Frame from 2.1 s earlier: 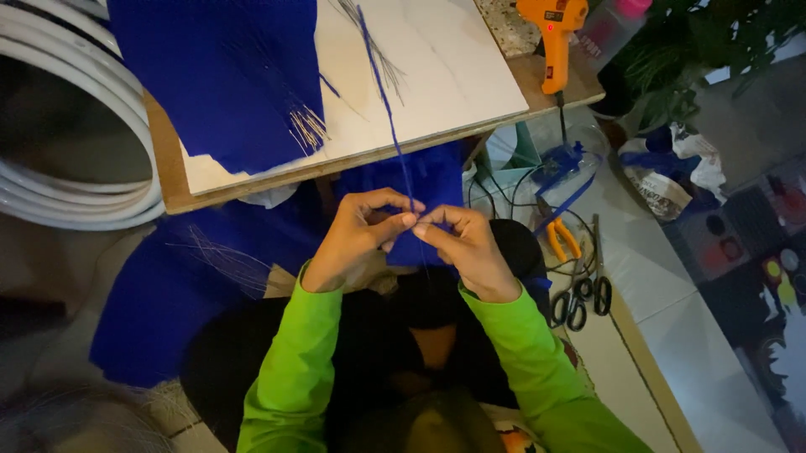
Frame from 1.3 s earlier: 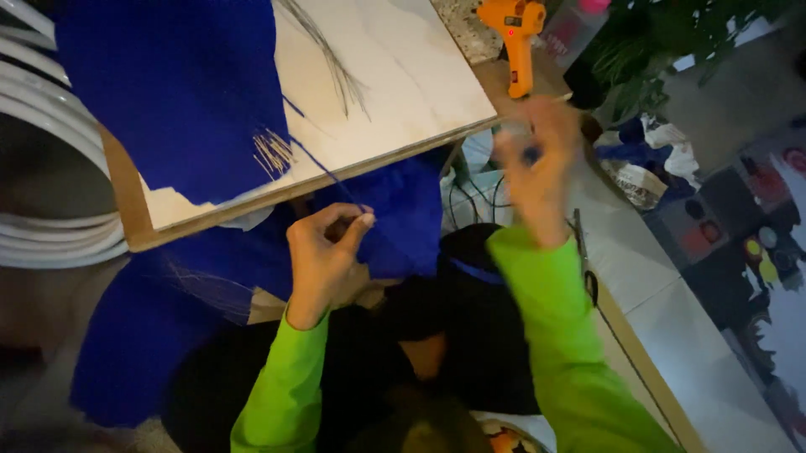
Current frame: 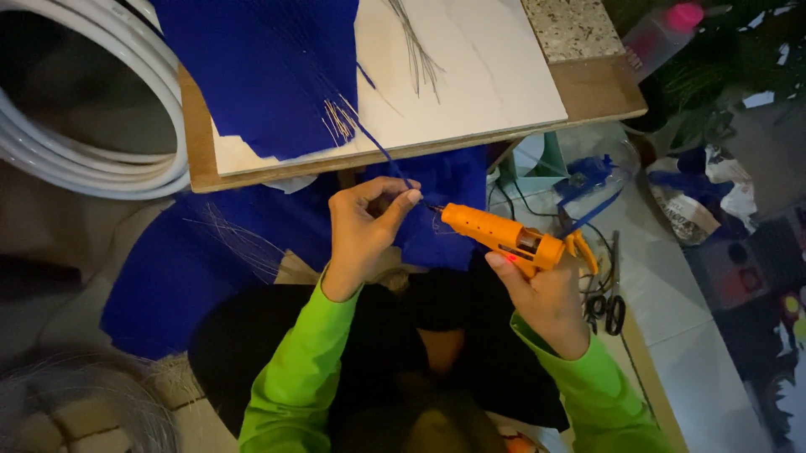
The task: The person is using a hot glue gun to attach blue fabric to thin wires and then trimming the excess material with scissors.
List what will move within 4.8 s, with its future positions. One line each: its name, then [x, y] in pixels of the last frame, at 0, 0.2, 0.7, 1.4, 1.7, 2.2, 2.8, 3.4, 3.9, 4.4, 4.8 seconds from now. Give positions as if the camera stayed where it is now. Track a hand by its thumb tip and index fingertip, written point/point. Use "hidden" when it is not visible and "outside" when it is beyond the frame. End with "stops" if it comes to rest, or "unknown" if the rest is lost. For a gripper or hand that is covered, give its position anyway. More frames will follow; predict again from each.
orange hot glue gun: [514, 240] [516, 241] [518, 245] [521, 246] [518, 245] [521, 248] [521, 250] [530, 247] [804, 118] [610, 26] [613, 34]
right hand: [485, 257]/[517, 262] [487, 253]/[524, 275] [486, 252]/[531, 281] [486, 257]/[529, 284] [486, 253]/[529, 285] [488, 255]/[533, 287] [485, 259]/[528, 286] [504, 258]/[519, 282] outside/[781, 97] [591, 39]/[596, 48] [610, 103]/[623, 88]

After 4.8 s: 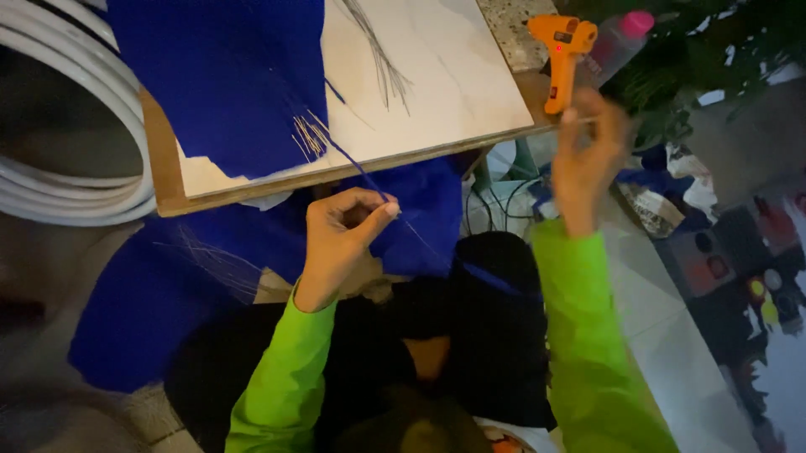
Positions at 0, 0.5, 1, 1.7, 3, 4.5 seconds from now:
thin wire wrapped in blue fabric: [359, 170] [361, 170] [358, 186] [369, 166] [375, 164] [390, 151]
left hand: [395, 210]/[393, 209] [398, 211]/[392, 215] [404, 209]/[394, 219] [417, 207]/[405, 207] [411, 207]/[399, 211] [421, 206]/[412, 212]
right hand: [567, 112]/[578, 97] [425, 218]/[415, 223] [426, 217]/[422, 225] [432, 211]/[426, 225] [427, 216]/[425, 225] [435, 218]/[433, 228]

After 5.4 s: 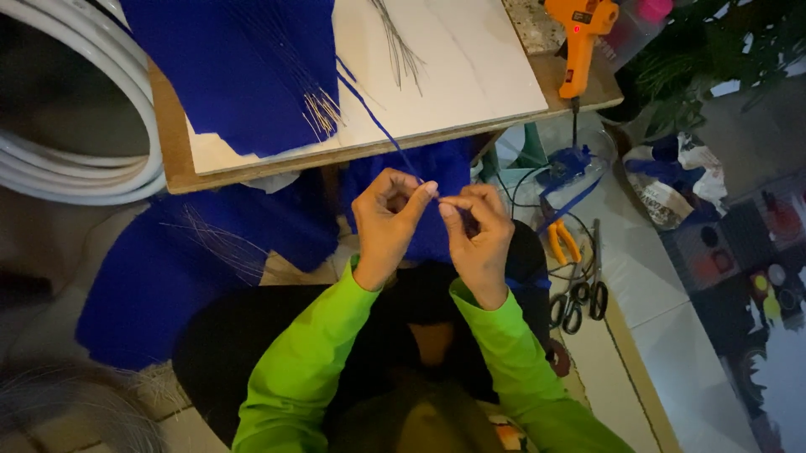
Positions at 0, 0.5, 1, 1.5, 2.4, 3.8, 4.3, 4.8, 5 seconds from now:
orange hot glue gun: [579, 28] [579, 28] [579, 28] [579, 28] [579, 28] [593, 22] [578, 126] [502, 223] [497, 224]
thin wire wrapped in blue fabric: [394, 143] [421, 116] [409, 130] [422, 126] [418, 132] [375, 142] [366, 143] [373, 140] [374, 139]
left hand: [433, 184]/[420, 191] [439, 190]/[434, 187] [433, 194]/[429, 209] [441, 192]/[433, 196] [439, 201]/[429, 201] [404, 179]/[398, 174] [400, 170]/[390, 174] [403, 172]/[396, 175] [405, 175]/[400, 173]
right hand: [442, 202]/[439, 201] [438, 210]/[438, 212] [448, 218]/[442, 215] [444, 217]/[446, 210] [442, 225]/[444, 219] [588, 56]/[616, 32] [560, 146]/[550, 146] [476, 238]/[489, 241] [475, 240]/[497, 243]

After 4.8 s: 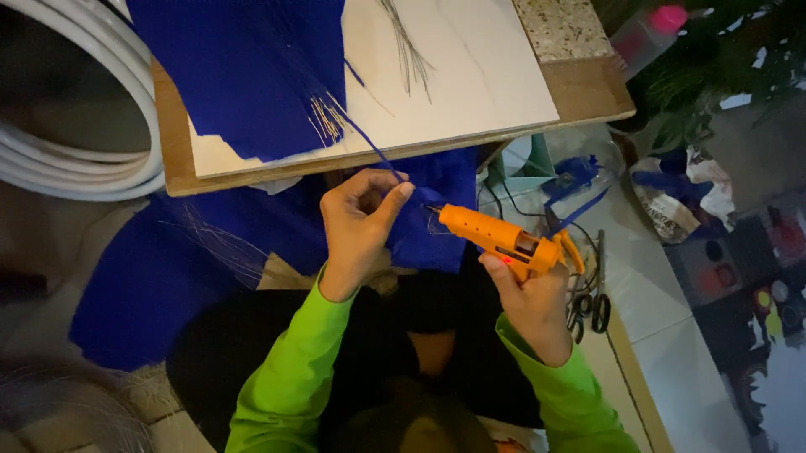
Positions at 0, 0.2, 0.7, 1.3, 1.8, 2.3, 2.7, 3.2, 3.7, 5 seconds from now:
orange hot glue gun: [509, 240] [502, 241] [506, 243] [511, 250] [509, 251] [514, 253] [512, 255] [518, 257] [699, 130] [620, 39]
thin wire wrapped in blue fabric: [377, 151] [378, 149] [379, 148] [380, 149] [380, 149] [380, 149] [379, 151] [379, 152] [384, 144] [390, 141]
left hand: [408, 184]/[400, 187] [409, 187]/[404, 185] [411, 184]/[409, 187] [413, 185]/[410, 186] [414, 186]/[408, 186] [412, 184]/[409, 183] [411, 185]/[409, 188] [411, 183]/[407, 191] [414, 192]/[410, 191] [424, 203]/[416, 207]
right hand: [481, 253]/[494, 255] [480, 254]/[502, 258] [480, 260]/[509, 256] [485, 257]/[512, 269] [483, 258]/[511, 269] [486, 262]/[515, 271] [488, 267]/[514, 263] [492, 266]/[503, 279] [713, 146]/[689, 119] [451, 207]/[424, 201]

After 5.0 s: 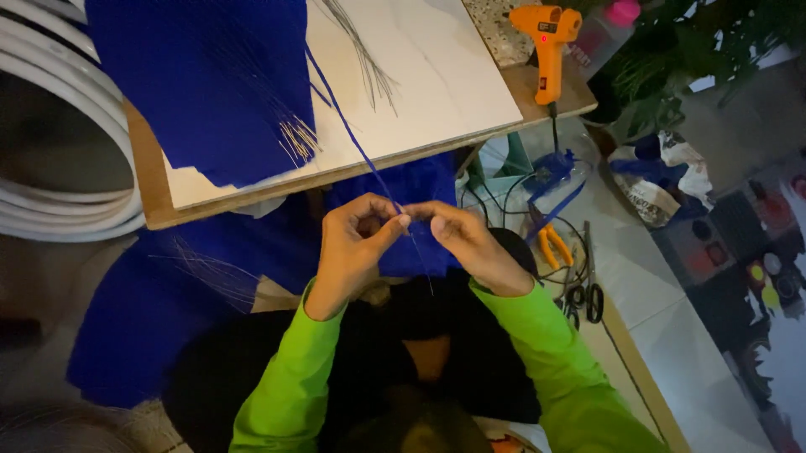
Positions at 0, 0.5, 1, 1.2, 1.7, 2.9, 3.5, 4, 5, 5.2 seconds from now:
thin wire wrapped in blue fabric: [368, 161] [361, 170] [366, 181] [375, 161] [365, 178] [378, 174] [379, 172] [374, 173] [387, 160] [390, 161]
left hand: [405, 217]/[398, 222] [405, 213]/[400, 221] [416, 211]/[404, 220] [419, 215]/[410, 206] [420, 211]/[406, 218] [424, 222]/[410, 223] [421, 225]/[417, 220] [420, 220]/[410, 223] [426, 218]/[409, 226] [427, 219]/[410, 226]
right hand: [431, 220]/[406, 215] [425, 225]/[421, 224] [437, 221]/[432, 226] [435, 225]/[430, 228] [437, 228]/[432, 234] [434, 235]/[427, 235] [443, 230]/[434, 240] [432, 235]/[427, 236] [435, 235]/[430, 225] [432, 235]/[428, 226]

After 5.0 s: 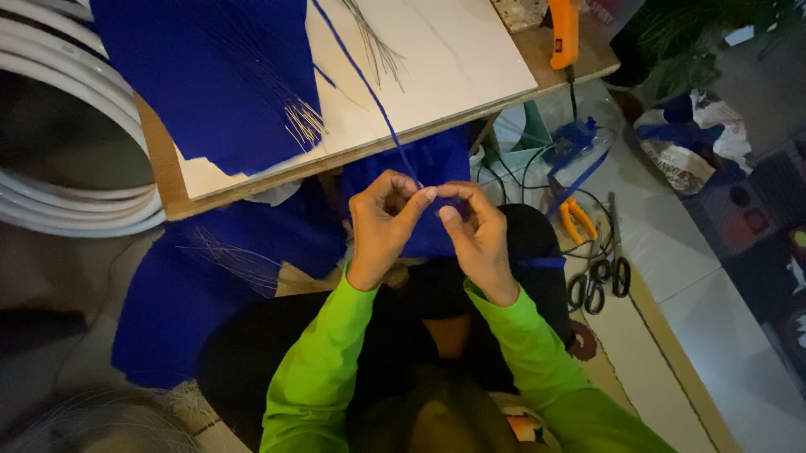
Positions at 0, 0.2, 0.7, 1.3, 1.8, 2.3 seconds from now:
thin wire wrapped in blue fabric: [392, 131] [394, 131] [394, 130] [399, 128] [411, 139] [438, 124]
left hand: [435, 189]/[417, 198] [436, 190]/[418, 198] [438, 185]/[423, 193] [439, 201]/[434, 211] [444, 209]/[435, 220] [451, 202]/[440, 207]
right hand: [443, 206]/[438, 196] [441, 207]/[436, 197] [434, 212]/[438, 208] [446, 217]/[445, 224] [455, 227]/[449, 232] [457, 221]/[455, 218]

